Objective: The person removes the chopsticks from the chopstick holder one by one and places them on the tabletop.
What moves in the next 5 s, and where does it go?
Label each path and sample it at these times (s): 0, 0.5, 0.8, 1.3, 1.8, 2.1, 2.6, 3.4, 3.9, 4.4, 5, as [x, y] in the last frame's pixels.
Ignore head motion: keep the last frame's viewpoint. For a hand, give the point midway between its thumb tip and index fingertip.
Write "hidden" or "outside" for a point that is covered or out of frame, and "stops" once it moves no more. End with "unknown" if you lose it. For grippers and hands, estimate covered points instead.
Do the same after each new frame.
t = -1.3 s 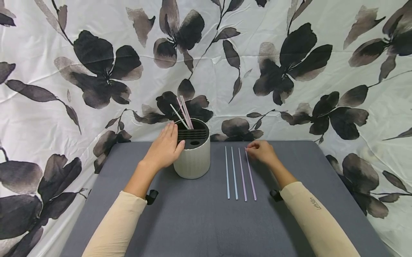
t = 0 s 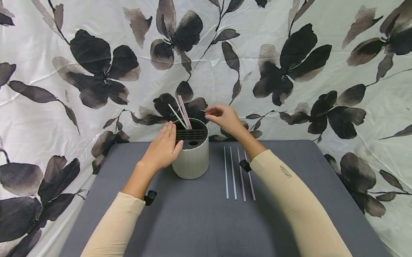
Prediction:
pink chopstick: [186, 113] [186, 113] [185, 117] [188, 116] [194, 114] [200, 106] [223, 94] [257, 130] [259, 166] [257, 177] [255, 180]
right hand: [210, 114] [193, 111] [189, 116] [191, 114] [199, 103] [208, 93] [234, 79] [268, 117] [269, 147] [264, 158] [261, 164]

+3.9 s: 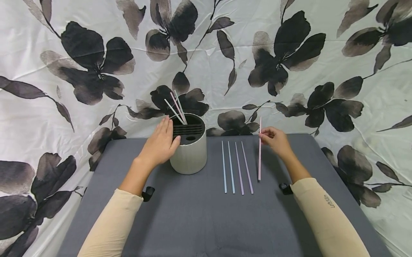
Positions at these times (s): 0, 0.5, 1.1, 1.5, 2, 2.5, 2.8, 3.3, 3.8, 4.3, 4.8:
pink chopstick: [260, 149] [258, 160] [256, 163] [255, 164] [253, 163] [234, 184] stops
right hand: [265, 134] [261, 145] [258, 151] [257, 151] [255, 146] [242, 138] [229, 133] [208, 120] [190, 112] [181, 108] [182, 111]

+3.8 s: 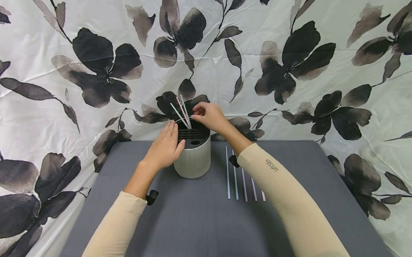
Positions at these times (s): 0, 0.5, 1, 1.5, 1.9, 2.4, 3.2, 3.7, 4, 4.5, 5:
pink chopstick: [183, 112] [184, 111] [183, 111] [182, 112] [183, 112] [186, 112] [190, 106] [205, 98] [217, 91] [247, 96] [265, 128]
right hand: [197, 113] [188, 110] [189, 113] [187, 113] [189, 113] [190, 115] [194, 106] [210, 90] [225, 81] [257, 86] [273, 116]

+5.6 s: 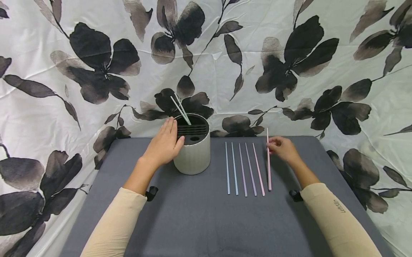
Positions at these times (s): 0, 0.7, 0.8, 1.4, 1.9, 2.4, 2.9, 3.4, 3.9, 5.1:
pink chopstick: [268, 159] [268, 168] [268, 168] [266, 168] [266, 168] [272, 196] stops
pale green chopstick: [182, 109] [182, 109] [182, 109] [182, 109] [182, 109] [182, 109] [182, 109] [182, 109] [182, 109] [190, 102]
right hand: [272, 144] [269, 153] [269, 154] [268, 155] [268, 149] [255, 140] [235, 127] [213, 114] [194, 111] [193, 100]

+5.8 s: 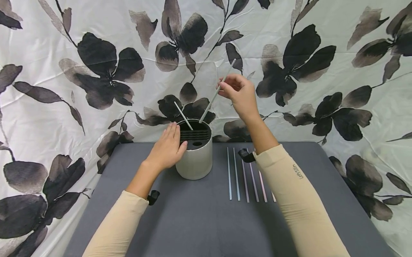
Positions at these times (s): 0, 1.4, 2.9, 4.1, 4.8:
pale green chopstick: [218, 91] [275, 136] [277, 167] [265, 154] [265, 154]
right hand: [225, 83] [280, 123] [276, 155] [276, 151] [247, 136]

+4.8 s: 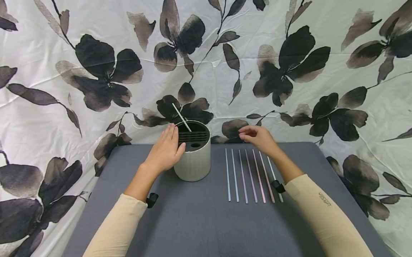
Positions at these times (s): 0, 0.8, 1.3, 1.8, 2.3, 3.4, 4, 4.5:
pale green chopstick: [182, 117] [182, 117] [182, 117] [181, 116] [189, 110] [251, 106] [277, 140] [284, 164]
right hand: [244, 134] [206, 119] [192, 117] [186, 117] [193, 108] [261, 95] [283, 127] [286, 148]

